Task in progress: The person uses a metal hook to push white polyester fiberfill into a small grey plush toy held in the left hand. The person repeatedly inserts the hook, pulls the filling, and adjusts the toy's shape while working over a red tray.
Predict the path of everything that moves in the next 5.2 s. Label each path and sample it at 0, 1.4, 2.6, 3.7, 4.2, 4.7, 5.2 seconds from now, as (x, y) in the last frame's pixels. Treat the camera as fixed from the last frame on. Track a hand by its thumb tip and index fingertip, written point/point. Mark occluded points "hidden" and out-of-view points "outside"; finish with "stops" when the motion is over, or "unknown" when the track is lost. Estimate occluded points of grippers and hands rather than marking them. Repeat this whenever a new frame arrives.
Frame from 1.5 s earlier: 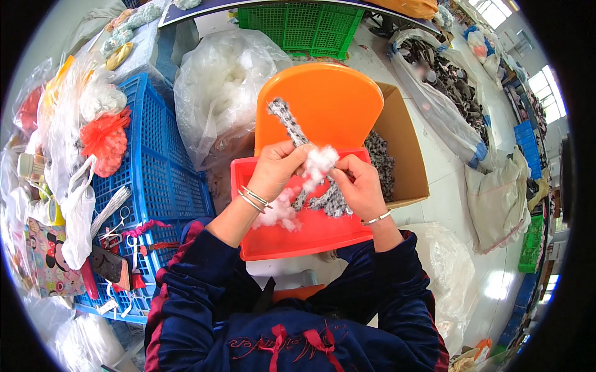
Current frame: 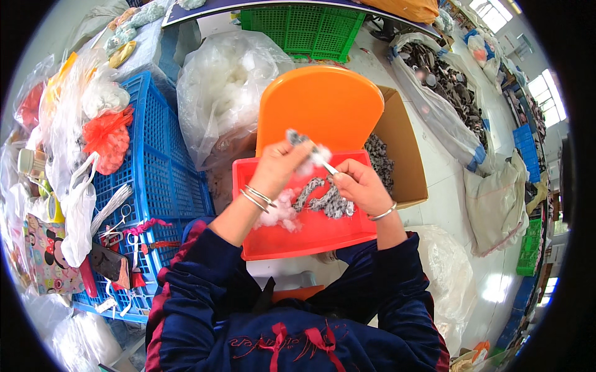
metal tweezers: (330, 168) (378, 130) (321, 170) hidden (336, 158) (332, 166) (333, 167)
grey spotted plush tube: (300, 142) (345, 173) hidden hidden hidden hidden hidden
grey spotted plush tube: (306, 192) (306, 192) (306, 192) (316, 148) (303, 143) (297, 138) (300, 133)
left hand: (308, 146)/(315, 150) (337, 180)/(346, 191) (299, 140)/(305, 146) (321, 170)/(322, 176) (312, 155)/(316, 156) stops
right hand: (336, 176)/(336, 178) (363, 145)/(362, 150) (325, 178)/(333, 177) (338, 170)/(336, 172) (346, 170)/(345, 171) (346, 174)/(348, 174) (349, 174)/(352, 175)

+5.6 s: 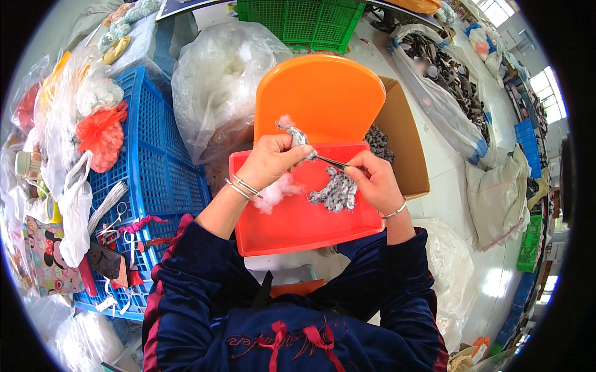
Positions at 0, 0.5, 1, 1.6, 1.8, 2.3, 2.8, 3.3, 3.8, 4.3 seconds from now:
metal tweezers: (332, 162) (328, 163) (326, 159) (326, 161) (327, 161) (329, 163) (328, 168) (323, 162) (322, 161) (308, 160)
grey spotted plush tube: (297, 137) (299, 138) (294, 129) (296, 130) (296, 131) (299, 128) (302, 147) (300, 132) (296, 120) (249, 99)
left hand: (309, 150)/(303, 160) (313, 156)/(309, 165) (299, 145)/(301, 156) (303, 151)/(304, 154) (304, 152)/(304, 154) (307, 155)/(302, 160) (312, 159)/(308, 166) (315, 153)/(319, 154) (315, 148)/(318, 153) (274, 111)/(279, 119)
right hand: (348, 171)/(353, 170) (339, 172)/(343, 175) (340, 170)/(342, 172) (342, 170)/(347, 171) (343, 171)/(348, 171) (345, 171)/(350, 172) (343, 175)/(348, 176) (329, 170)/(331, 174) (327, 167)/(328, 171) (308, 174)/(314, 168)

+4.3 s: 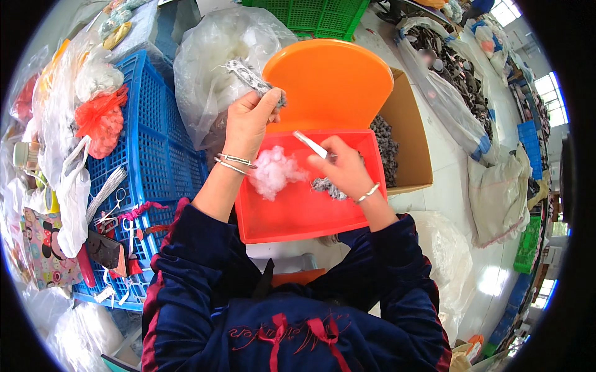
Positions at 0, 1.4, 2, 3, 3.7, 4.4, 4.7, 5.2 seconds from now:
metal tweezers: (314, 146) (343, 138) (350, 135) (356, 155) (332, 153) (331, 154) (333, 157) (337, 158)
grey spotted plush tube: (254, 82) (300, 167) (333, 161) (300, 105) (291, 105) (287, 103) (294, 108) (300, 119)
white fiberfill clump: (274, 172) (342, 196) (355, 196) (346, 153) (330, 157) (336, 171) (343, 177) (350, 179)
left hand: (281, 94)/(286, 103) (286, 191)/(280, 189) (326, 182)/(316, 186) (314, 135)/(315, 137) (300, 124)/(306, 131) (299, 121)/(304, 131) (311, 131)/(314, 141) (321, 140)/(324, 148)
right hand: (313, 160)/(319, 154) (334, 162)/(331, 156) (342, 149)/(333, 147) (339, 152)/(335, 146) (343, 161)/(346, 152) (344, 165)/(349, 167) (342, 167)/(347, 168) (339, 165)/(338, 168)

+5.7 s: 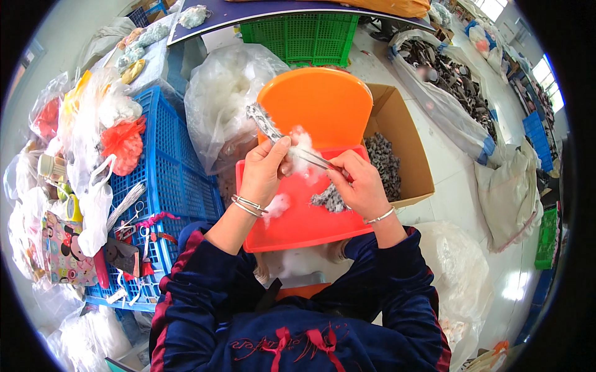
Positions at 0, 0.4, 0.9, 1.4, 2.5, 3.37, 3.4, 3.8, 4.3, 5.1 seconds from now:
metal tweezers: (319, 161) (322, 168) hidden hidden (355, 141) (377, 134) (386, 131) (403, 133) (392, 132) (340, 155)
grey spotted plush tube: (266, 126) (285, 137) (296, 149) (302, 159) (326, 172) (341, 168) (345, 165) (357, 159) (347, 161) (329, 155)
white fiberfill clump: (303, 155) (313, 165) (319, 168) (318, 168) hidden hidden hidden hidden hidden hidden
left hand: (286, 139)/(294, 146) (306, 154)/(312, 163) (311, 160)/(315, 167) (313, 163)/(316, 170) (326, 181)/(320, 197) (338, 175)/(338, 190) (337, 178)/(335, 193) (331, 189)/(332, 184) (331, 182)/(329, 197) (324, 184)/(323, 186)
right hand: (333, 172)/(336, 167) (324, 175)/(326, 175) (323, 176)/(323, 176) (323, 179)/(324, 179) (339, 162)/(338, 163) (359, 149)/(355, 151) (365, 146)/(361, 149) (384, 138)/(382, 143) (365, 145)/(362, 145) (327, 172)/(324, 175)

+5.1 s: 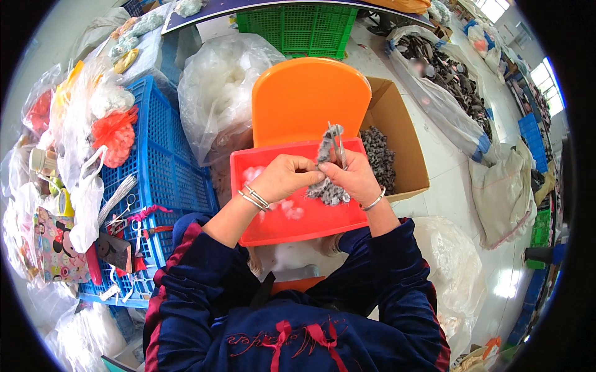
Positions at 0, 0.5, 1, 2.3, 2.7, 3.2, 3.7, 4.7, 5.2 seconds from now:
metal tweezers: (338, 147) (324, 152) (321, 154) (339, 144) (326, 155) (341, 147) (372, 137) (320, 166) (337, 152)
grey spotted plush tube: (327, 147) (268, 136) (266, 134) (303, 152) (301, 163) (310, 156) (328, 152) (315, 190) (310, 183)
left hand: (321, 176)/(320, 178) (288, 135)/(291, 133) (283, 131)/(288, 131) (299, 148)/(301, 149) (312, 168)/(311, 171) (301, 146)/(299, 154) (301, 143)/(305, 147) (320, 181)/(310, 192) (316, 171)/(310, 185)
right hand: (324, 164)/(322, 167) (337, 164)/(338, 161) (331, 164)/(334, 161) (328, 166)/(329, 166) (319, 173)/(321, 177) (333, 164)/(330, 168) (356, 154)/(351, 154) (320, 181)/(321, 181) (329, 169)/(327, 166)

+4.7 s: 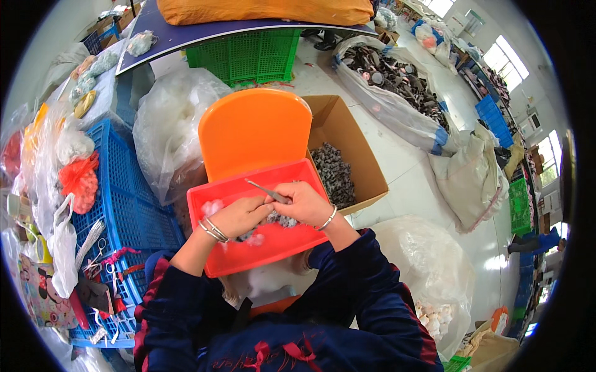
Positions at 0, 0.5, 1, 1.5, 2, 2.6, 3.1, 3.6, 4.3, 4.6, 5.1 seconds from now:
metal tweezers: (269, 193) (283, 177) (281, 180) (302, 158) (289, 169) (383, 137) (300, 160) (274, 200) (295, 165) (303, 159) (289, 163)
grey spotted plush tube: (268, 216) (262, 210) (265, 207) (278, 200) (267, 223) (360, 140) hidden hidden hidden hidden hidden
grey spotted plush tube: hidden hidden hidden hidden hidden hidden hidden hidden (285, 194) (285, 195) (261, 170)
bunch of grey plush pieces: (284, 219) (284, 219) (284, 219) (284, 219) (284, 219) (284, 219) (284, 219) (282, 202) (264, 223) (268, 221) (262, 221)
left hand: (271, 207)/(264, 218) (265, 198)/(262, 212) (267, 198)/(266, 211) (270, 210)/(272, 217) (277, 202)/(275, 219) (260, 206)/(259, 219) (231, 173)/(231, 182) (234, 179)/(232, 187) (281, 208)/(281, 222) (274, 212)/(278, 225) (261, 194)/(261, 200)
right hand: (272, 207)/(273, 206) (278, 194)/(276, 191) (274, 193)/(276, 193) (291, 178)/(291, 181) (280, 188)/(282, 191) (368, 137)/(367, 139) (312, 166)/(310, 172) (275, 209)/(277, 205) (292, 186)/(293, 185) (300, 177)/(298, 180) (294, 173)/(291, 175)

